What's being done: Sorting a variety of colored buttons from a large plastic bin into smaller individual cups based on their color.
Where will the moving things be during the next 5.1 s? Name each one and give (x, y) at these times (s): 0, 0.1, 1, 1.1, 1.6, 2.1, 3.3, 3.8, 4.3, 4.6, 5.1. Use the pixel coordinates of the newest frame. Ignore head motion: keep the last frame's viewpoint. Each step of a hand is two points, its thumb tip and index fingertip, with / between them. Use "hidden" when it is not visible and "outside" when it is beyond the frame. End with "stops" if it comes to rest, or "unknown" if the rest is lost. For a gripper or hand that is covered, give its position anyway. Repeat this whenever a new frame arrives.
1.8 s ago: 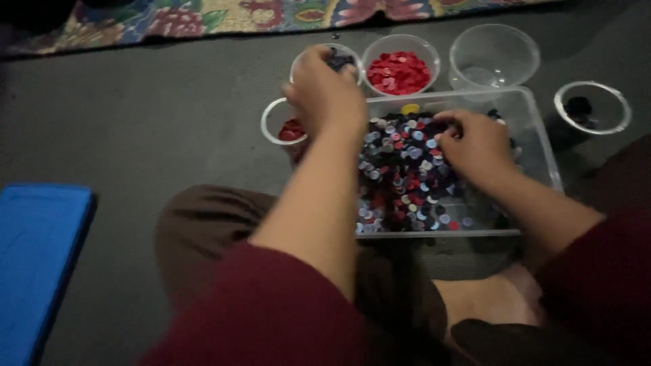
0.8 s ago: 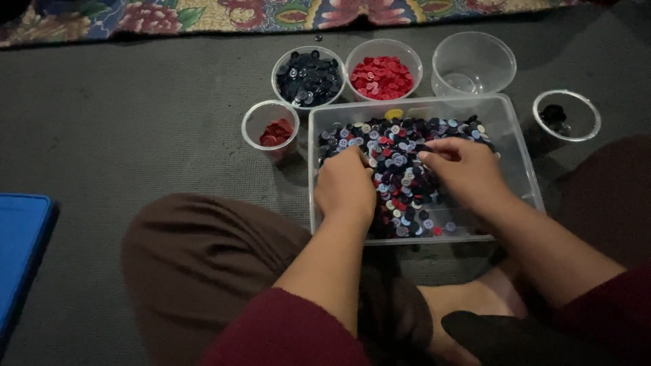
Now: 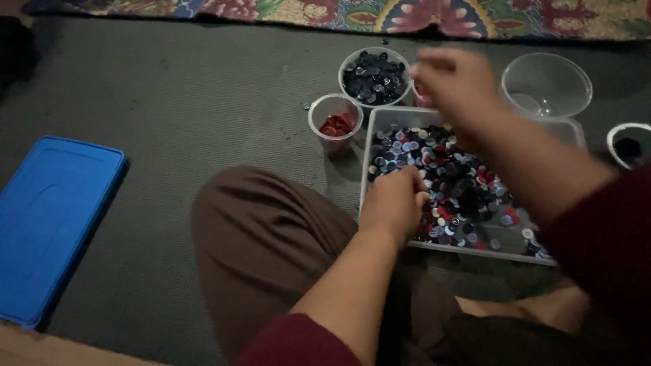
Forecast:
left hand: (418, 198)/(417, 195) (424, 200)/(416, 195) (444, 182)/(434, 181) (444, 182)/(435, 181) (406, 92)/(396, 102) (437, 174)/(422, 137) (415, 231)/(396, 209) (441, 180)/(434, 137) (442, 176)/(435, 170) (445, 173)/(440, 163) (457, 163)/(460, 153)
right hand: (414, 73)/(419, 56) (420, 122)/(420, 109) (456, 198)/(451, 180) (456, 198)/(454, 176) (465, 198)/(462, 182) (479, 204)/(481, 172) (504, 229)/(505, 216) (476, 179)/(473, 151) (498, 199)/(489, 184) (496, 178)/(496, 162) (485, 167)/(486, 154)

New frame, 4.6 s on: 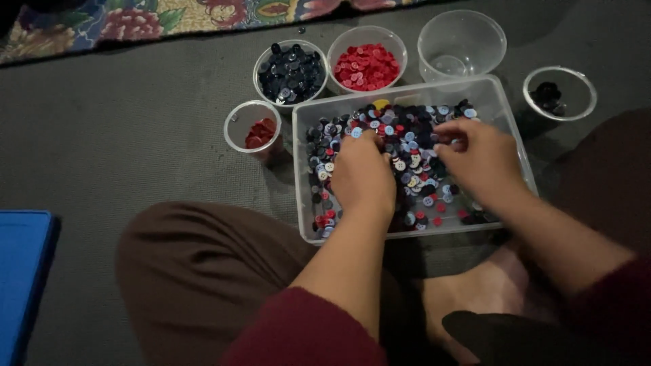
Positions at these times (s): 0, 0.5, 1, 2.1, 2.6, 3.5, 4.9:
navy button: hidden hidden hidden (381, 151) (302, 77) hidden hidden
left hand: (386, 158)/(380, 149) (397, 146)/(397, 135) (396, 149)/(393, 137) (384, 161)/(374, 154) (304, 85)/(295, 78) (377, 191)/(371, 183) (378, 181)/(375, 178)
right hand: (438, 152)/(436, 136) (428, 143)/(426, 130) (441, 147)/(440, 134) (441, 138)/(441, 130) (440, 150)/(432, 145) (411, 158)/(403, 141) (426, 131)/(415, 138)

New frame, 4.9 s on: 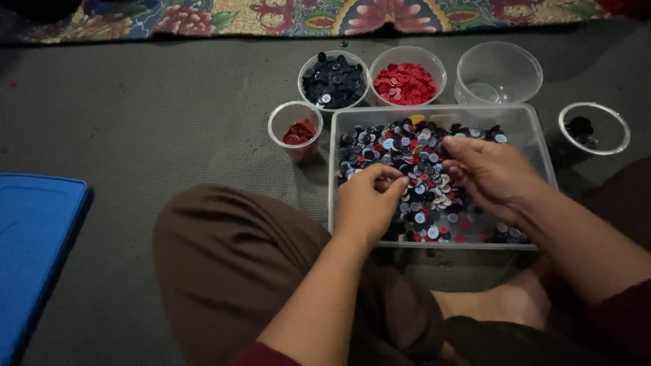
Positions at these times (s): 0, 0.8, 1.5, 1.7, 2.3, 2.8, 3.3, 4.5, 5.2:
navy button: (445, 137) (399, 162) (395, 151) (374, 112) hidden hidden hidden hidden hidden
left hand: (402, 184)/(399, 182) (390, 174)/(390, 170) (375, 176)/(376, 176) (378, 178)/(377, 179) (374, 182)/(376, 177) (386, 209)/(381, 178) (403, 203)/(392, 213) (394, 199)/(386, 198) (406, 218)/(393, 165)
right hand: (452, 143)/(439, 150) (403, 167)/(403, 161) (404, 148)/(406, 146) (378, 115)/(386, 114) (445, 159)/(450, 142) (400, 227)/(399, 224) (463, 171)/(463, 159) (457, 131)/(445, 130) (432, 179)/(402, 154)

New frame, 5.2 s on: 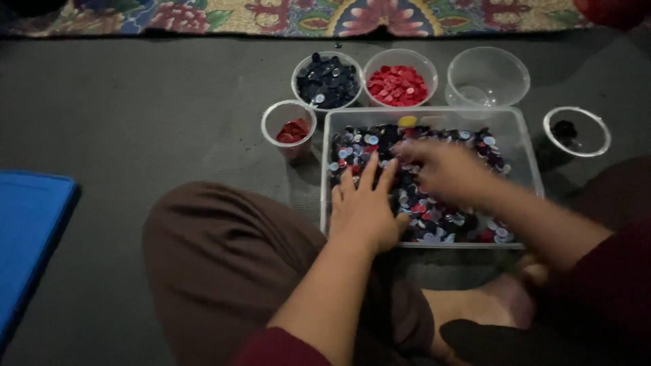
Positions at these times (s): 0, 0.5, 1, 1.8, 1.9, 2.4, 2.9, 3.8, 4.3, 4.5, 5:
red button: hidden hidden hidden hidden hidden hidden hidden hidden hidden (446, 201) (453, 151)
left hand: (403, 216)/(390, 165) (389, 198)/(373, 202) (401, 186)/(404, 165) (400, 176)/(402, 173) (402, 172)/(403, 167) (405, 139)/(408, 137) (395, 193)/(405, 185) (401, 190)/(397, 179) (410, 73)/(396, 45) (424, 141)/(426, 142) (416, 179)/(415, 175)
right hand: (427, 179)/(399, 155) (457, 206)/(440, 205) (454, 186)/(445, 179) (448, 207)/(444, 199) (440, 211)/(434, 201) (439, 203)/(436, 197) (458, 188)/(452, 178) (442, 211)/(440, 200) (443, 207)/(443, 191) (455, 205)/(454, 199) (458, 156)/(455, 162)

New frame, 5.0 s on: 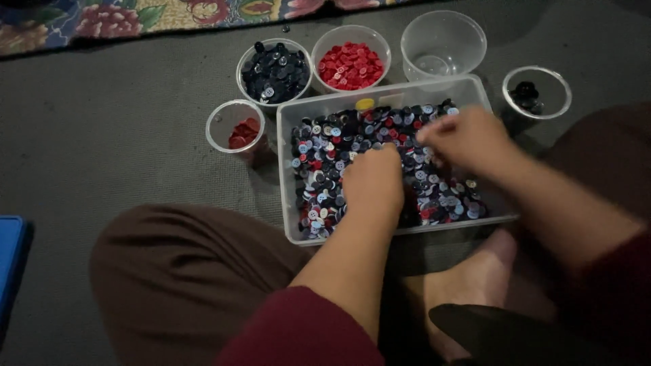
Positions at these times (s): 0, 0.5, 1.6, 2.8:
left hand: (386, 168)/(385, 164) (376, 170)/(381, 173) (342, 178)/(342, 166) (380, 144)/(381, 141)
right hand: (426, 140)/(424, 146) (429, 134)/(429, 129) (430, 76)/(428, 62) (429, 137)/(425, 133)

